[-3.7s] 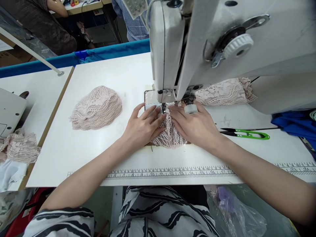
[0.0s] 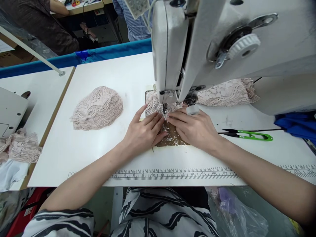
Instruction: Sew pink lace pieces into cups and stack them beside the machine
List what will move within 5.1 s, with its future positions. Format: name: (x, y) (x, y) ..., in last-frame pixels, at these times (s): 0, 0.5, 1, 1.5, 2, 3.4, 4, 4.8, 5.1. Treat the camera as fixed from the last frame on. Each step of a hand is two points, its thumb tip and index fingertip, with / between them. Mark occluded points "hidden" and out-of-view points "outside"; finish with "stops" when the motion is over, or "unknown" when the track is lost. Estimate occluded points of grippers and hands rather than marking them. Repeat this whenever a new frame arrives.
pink lace cup piece: (162, 107) (160, 104) (155, 99) (148, 104) (145, 107) (157, 146) (158, 142) (159, 143) (158, 146)
left hand: (166, 131)/(166, 119) (165, 128)/(165, 116) (165, 125)/(165, 113) (156, 120)/(154, 117) (152, 125)/(150, 127) (149, 133)/(163, 124) (159, 129)/(157, 135) (160, 131)/(158, 135) (160, 132)/(166, 128)
right hand: (178, 121)/(168, 119) (177, 119)/(167, 115) (182, 113)/(176, 112) (196, 107)/(184, 106) (187, 110)/(184, 115) (167, 134)/(168, 132) (170, 128)/(167, 127) (173, 128)/(168, 132) (174, 130)/(170, 134)

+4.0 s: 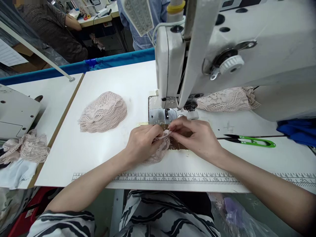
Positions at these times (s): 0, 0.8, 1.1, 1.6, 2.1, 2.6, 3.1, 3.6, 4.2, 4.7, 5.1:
pink lace cup piece: (160, 145) (161, 146) (160, 149) (159, 156) (166, 142) (168, 133) (168, 132) (168, 132) (167, 130) (163, 125) (165, 121)
left hand: (161, 133)/(159, 139) (162, 134)/(160, 138) (162, 136)/(168, 131) (165, 138)/(167, 139) (164, 133)/(169, 127) (167, 134)/(174, 126) (166, 131)/(173, 123) (167, 131)/(173, 122) (168, 133)/(169, 126) (153, 132)/(160, 136) (168, 124)/(167, 123)
right hand: (172, 132)/(168, 130) (174, 132)/(169, 135) (176, 134)/(171, 138) (174, 140)/(171, 142) (171, 124)/(171, 128) (177, 123)/(169, 122) (178, 124)/(170, 122) (178, 123)/(170, 121) (177, 125)/(169, 121) (174, 126)/(170, 128) (175, 117)/(172, 118)

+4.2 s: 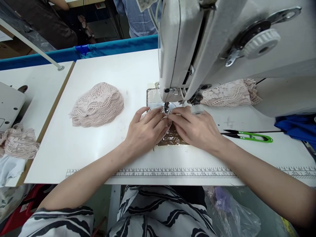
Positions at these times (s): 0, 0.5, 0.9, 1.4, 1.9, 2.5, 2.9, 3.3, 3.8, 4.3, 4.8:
pink lace cup piece: (166, 125) (163, 119) (165, 116) (165, 118) (161, 117) (158, 112) (158, 110) (157, 110) (155, 106) (154, 103) (154, 102)
left hand: (168, 128)/(169, 121) (152, 126)/(159, 131) (168, 119)/(167, 117) (166, 124)/(160, 131) (164, 131)/(170, 125) (164, 125)/(171, 119) (166, 127)/(171, 119) (166, 129)/(170, 120) (166, 126)/(169, 116) (165, 123)/(167, 114) (165, 123)/(166, 113)
right hand: (178, 119)/(169, 115) (175, 121)/(170, 122) (176, 111)/(172, 112) (175, 118)/(171, 119) (178, 124)/(173, 126) (179, 118)/(173, 123) (174, 119)/(171, 119) (173, 122)/(170, 118) (172, 120)/(170, 114) stops

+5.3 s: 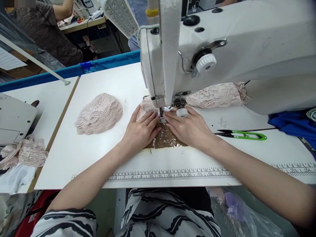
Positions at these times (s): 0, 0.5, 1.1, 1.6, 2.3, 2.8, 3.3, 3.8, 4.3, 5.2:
pink lace cup piece: (149, 107) (161, 135) (166, 124) (167, 123) (168, 123) (167, 121) (168, 121) (169, 116) stops
left hand: (160, 127)/(162, 117) (154, 126)/(152, 122) (152, 125)/(164, 121) (155, 130)/(166, 124) (154, 130)/(168, 124) (154, 129)/(167, 123) (154, 129)/(167, 123) (158, 123)/(162, 122) (160, 130)/(165, 125) (160, 129)/(165, 121)
right hand: (168, 122)/(165, 117) (165, 129)/(164, 127) (168, 128)/(170, 128) (171, 120)/(166, 117) (169, 121)/(165, 116) (169, 121)/(165, 114) (169, 120)/(166, 114) (170, 127)/(166, 122) (170, 125)/(165, 129) (171, 122)/(165, 126)

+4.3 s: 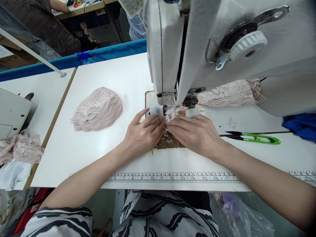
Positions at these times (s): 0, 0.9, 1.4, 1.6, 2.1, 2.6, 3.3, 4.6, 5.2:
pink lace cup piece: (173, 114) (172, 112) (172, 111) (173, 111) (174, 111) (173, 109) (173, 108) (164, 152) (164, 151)
left hand: (163, 129)/(168, 124) (163, 128)/(169, 120) (162, 128)/(169, 121) (162, 128)/(168, 123) (161, 126)/(165, 121) (161, 123)/(164, 115) (163, 123)/(162, 108) (166, 135)/(163, 134) (163, 130)/(157, 134)
right hand: (174, 124)/(169, 129) (176, 122)/(168, 125) (175, 122)/(167, 124) (172, 123)/(168, 123) (170, 127)/(168, 124) (169, 126)/(167, 120) (170, 124)/(167, 117) (171, 140)/(171, 130) (172, 141)/(170, 127)

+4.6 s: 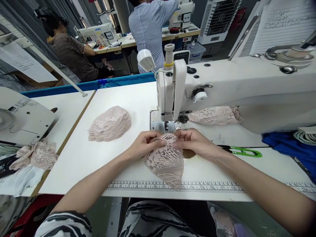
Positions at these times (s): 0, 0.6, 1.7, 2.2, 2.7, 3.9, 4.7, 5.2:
pink lace cup piece: (166, 158) (166, 158) (167, 157) (168, 156) (168, 156) (163, 144) stops
left hand: (168, 144)/(165, 144) (165, 140)/(161, 144) (163, 137)/(158, 144) (163, 135)/(156, 143) (163, 134)/(156, 143) (160, 132)/(158, 132) (162, 132)/(162, 128) (161, 131)/(161, 129)
right hand: (171, 146)/(172, 141) (172, 147)/(171, 138) (171, 145)/(171, 137) (171, 143)/(173, 137) (171, 142)/(174, 137) (165, 154)/(161, 156) stops

